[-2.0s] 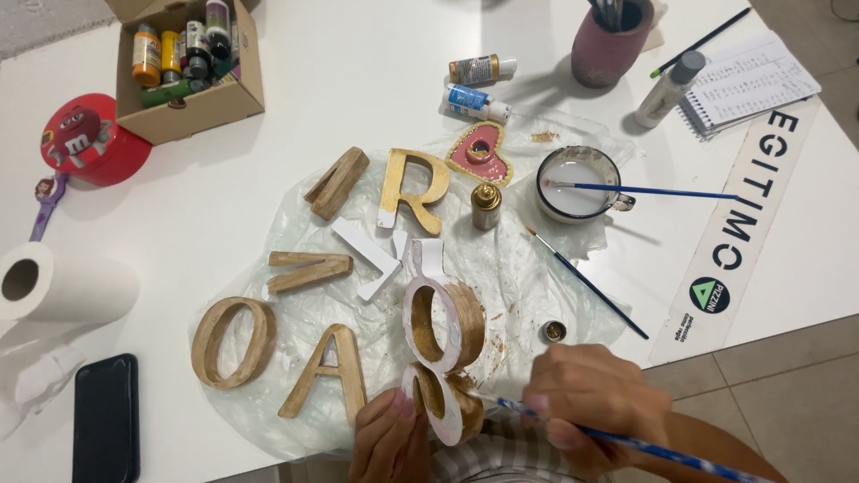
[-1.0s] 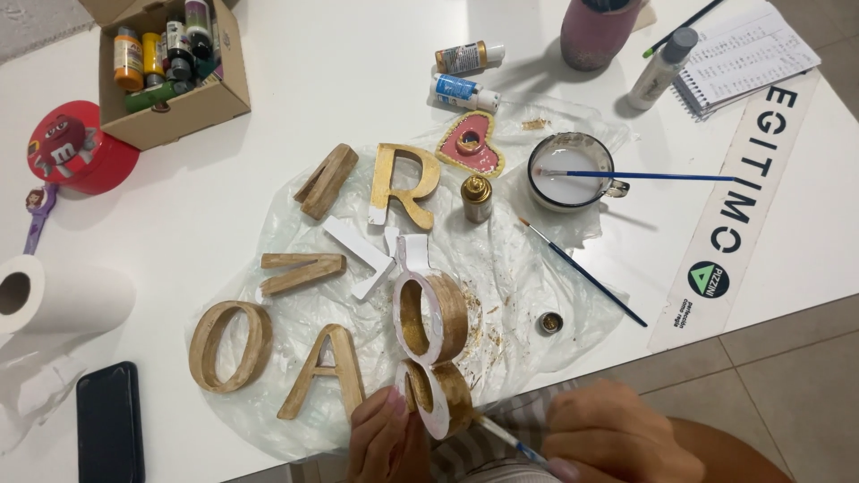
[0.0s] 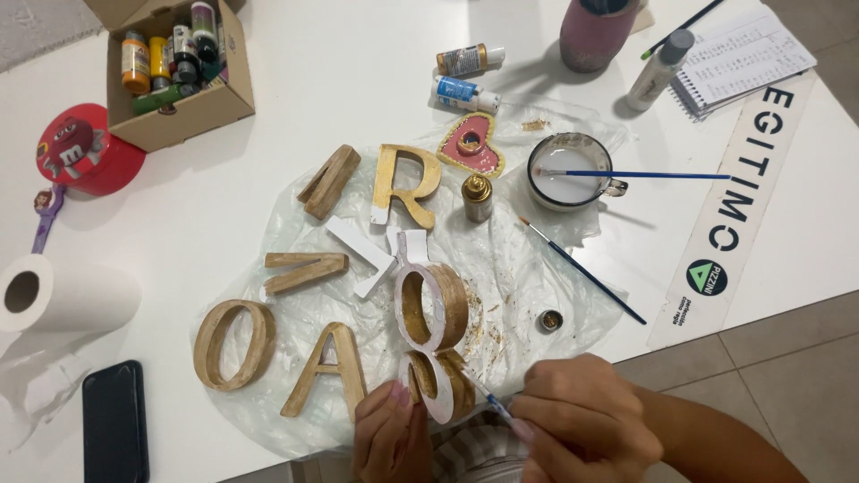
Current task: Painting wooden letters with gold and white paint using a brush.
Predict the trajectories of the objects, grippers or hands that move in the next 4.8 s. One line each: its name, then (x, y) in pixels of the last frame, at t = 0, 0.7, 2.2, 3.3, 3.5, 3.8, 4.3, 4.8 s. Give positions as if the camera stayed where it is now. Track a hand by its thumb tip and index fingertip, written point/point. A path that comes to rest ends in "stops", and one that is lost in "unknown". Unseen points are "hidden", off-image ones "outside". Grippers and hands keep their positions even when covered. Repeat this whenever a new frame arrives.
gold and white double-loop wooden letter: (434, 335) (434, 335) (414, 324) (423, 331) (424, 329) (430, 329) (445, 346) (441, 349)
paint-stained blue paintbrush: (502, 411) (502, 429) (520, 467) outside (673, 381) (653, 384) (584, 459) (548, 454)
left hand: (418, 392)/(411, 399) (421, 394)/(413, 397) (408, 388)/(387, 394) (413, 404)/(391, 408) (413, 405)/(392, 408) (414, 400)/(391, 403) (409, 402)/(392, 381) (417, 403)/(388, 395)
right hand: (514, 450)/(518, 424) (506, 426)/(512, 443) outside/(523, 453) outside/(568, 461) (595, 388)/(570, 393) (580, 389)/(566, 392) (577, 461)/(548, 451) (540, 448)/(503, 436)

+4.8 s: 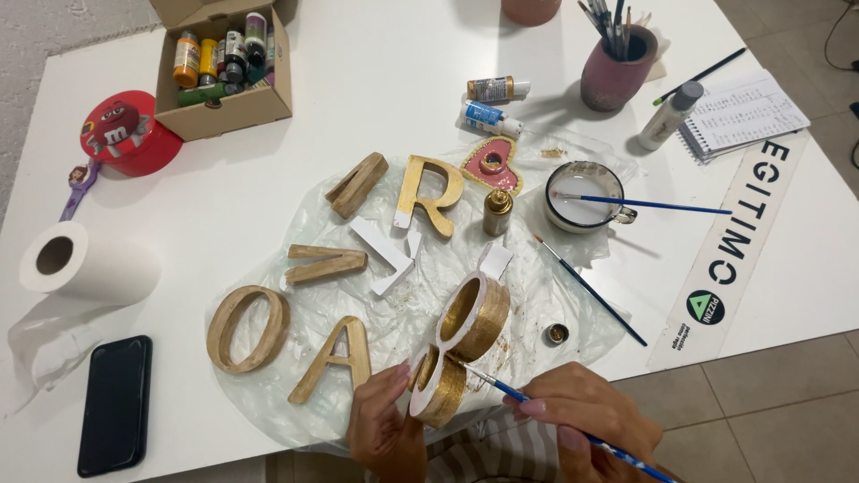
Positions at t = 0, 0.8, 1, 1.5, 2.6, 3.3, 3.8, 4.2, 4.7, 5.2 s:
gold and white double-loop wooden letter: (459, 342) (454, 343) (456, 345) (461, 343) (458, 338) (457, 337) (457, 336) (456, 337) (453, 336) (401, 379)
paint-stained blue paintbrush: (570, 425) (635, 385) (607, 376) (611, 321) (549, 287) (562, 270) (600, 295) (606, 287) (565, 247) (677, 341)
left hand: (432, 392)/(406, 380) (410, 391)/(399, 380) (411, 394)/(404, 383) (419, 390)/(408, 380) (424, 382)/(412, 373) (421, 384)/(414, 375) (418, 386)/(413, 376) (417, 386)/(413, 375) (418, 388)/(410, 372) (380, 403)/(380, 413)
right hand: (564, 418)/(529, 408) (588, 378)/(561, 369) (558, 369)/(535, 364) (559, 320)/(536, 328) (515, 292)/(501, 314) (518, 282)/(514, 291) (532, 300)/(527, 306) (545, 285)/(541, 298) (540, 250)/(530, 268) (634, 324)/(613, 328)

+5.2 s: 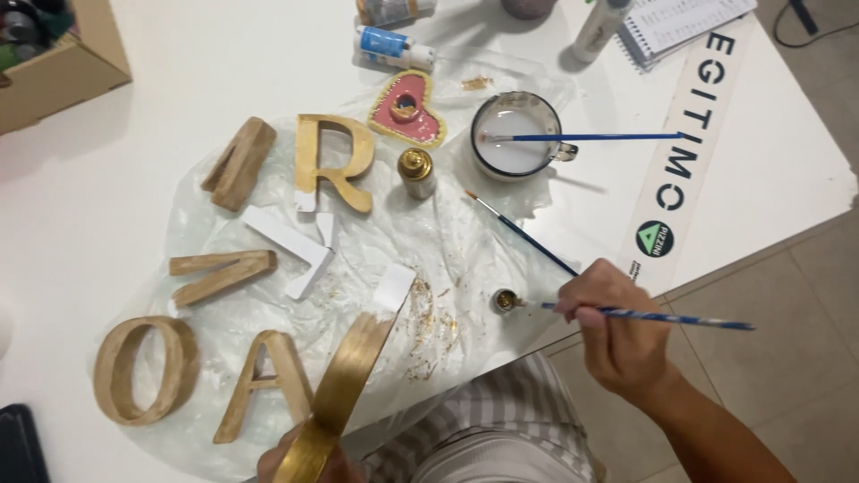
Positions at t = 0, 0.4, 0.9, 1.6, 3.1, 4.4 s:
gold and white double-loop wooden letter: (342, 386) (359, 374) (369, 368) (365, 363) (455, 276) (376, 375)
paint-stained blue paintbrush: (631, 315) (601, 304) (600, 275) (583, 321) (672, 375) (632, 405)
left hand: (321, 421)/(325, 429) (349, 416)/(338, 431) (357, 413)/(342, 412) (359, 412)/(328, 394) (442, 352)/(405, 326) (340, 411)/(331, 389)
right hand: (582, 303)/(560, 305) (563, 300)/(545, 302) (573, 275)/(545, 284) (550, 314)/(534, 308) (641, 367)/(624, 352) (623, 407)/(603, 396)

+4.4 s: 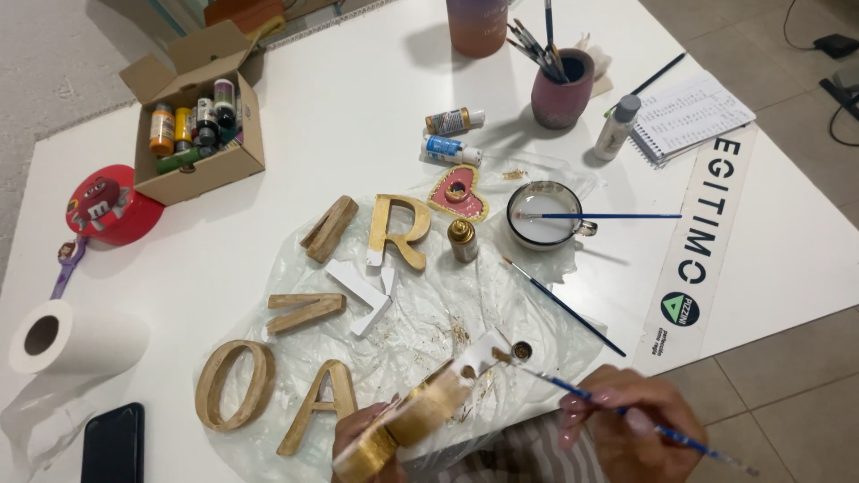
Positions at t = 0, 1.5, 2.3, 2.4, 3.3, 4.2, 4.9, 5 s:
gold and white double-loop wooden letter: (416, 409) (432, 419) (433, 432) (428, 439) (424, 453) (437, 439) stops
paint-stained blue paintbrush: (620, 413) (630, 365) (597, 357) (593, 355) (590, 359) (596, 379) (569, 402) (581, 420)
left hand: (382, 437)/(377, 417) (411, 442)/(399, 421) outside/(397, 429) (412, 480)/(396, 431) (410, 470)/(396, 440) (415, 465)/(410, 421) (426, 471)/(409, 433) (422, 471)/(410, 433)
right hand: (615, 417)/(596, 403) (601, 363)/(592, 356) (569, 355)/(554, 355) (564, 352)/(550, 354) (561, 354)/(544, 360) (534, 370)/(524, 363) (515, 377)/(507, 385) (517, 392)/(510, 398)

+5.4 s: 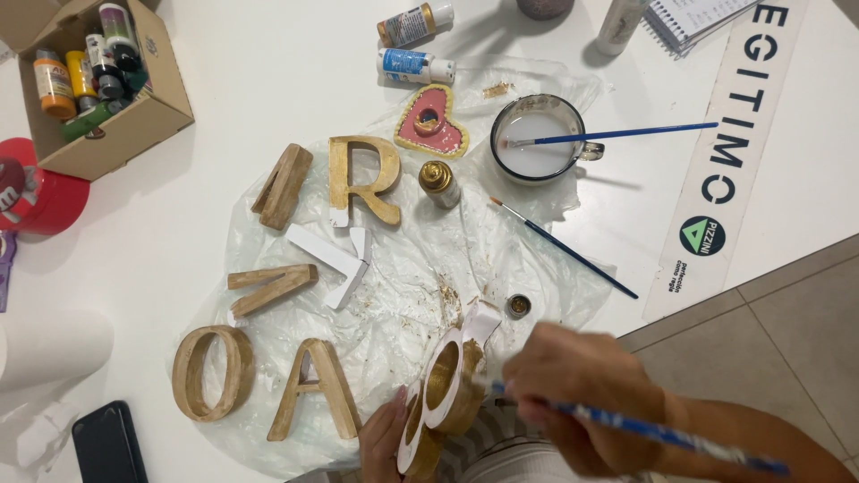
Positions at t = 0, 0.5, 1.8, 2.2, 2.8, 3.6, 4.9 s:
paint-stained blue paintbrush: (624, 424) (597, 436) (625, 383) (610, 293) (580, 389) (624, 386) (569, 239)
right hand: (514, 392)/(510, 403) (521, 402)/(530, 424) (546, 365)/(542, 388) (562, 312)/(544, 304) (555, 380)/(557, 373) (597, 367)/(599, 373) (556, 245)/(545, 254)

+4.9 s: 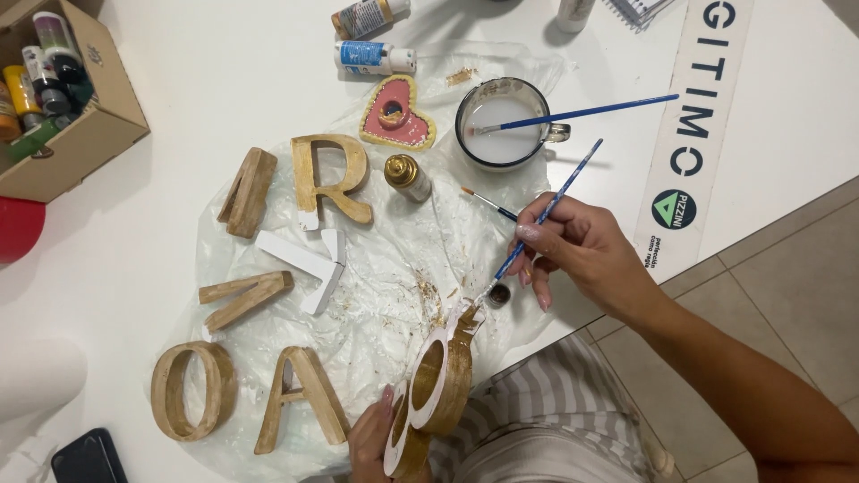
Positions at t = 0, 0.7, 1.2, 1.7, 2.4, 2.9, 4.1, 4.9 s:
paint-stained blue paintbrush: (537, 225) (544, 220) (646, 278) (613, 342) (641, 367) (580, 371) (642, 360) (600, 321)
left hand: (413, 429)/(383, 391) (423, 433)/(384, 392) (417, 427)/(387, 391) (411, 426)/(394, 398) (415, 434)/(395, 399) (422, 443)/(395, 400) (426, 443)/(389, 398) (423, 434)/(385, 395)
right hand: (524, 232)/(515, 243) (520, 227)/(532, 243) (598, 271)/(568, 278) (530, 349)/(514, 341) (518, 349)/(508, 345) (490, 357)/(482, 355) (533, 340)/(519, 346) (526, 332)/(509, 336)

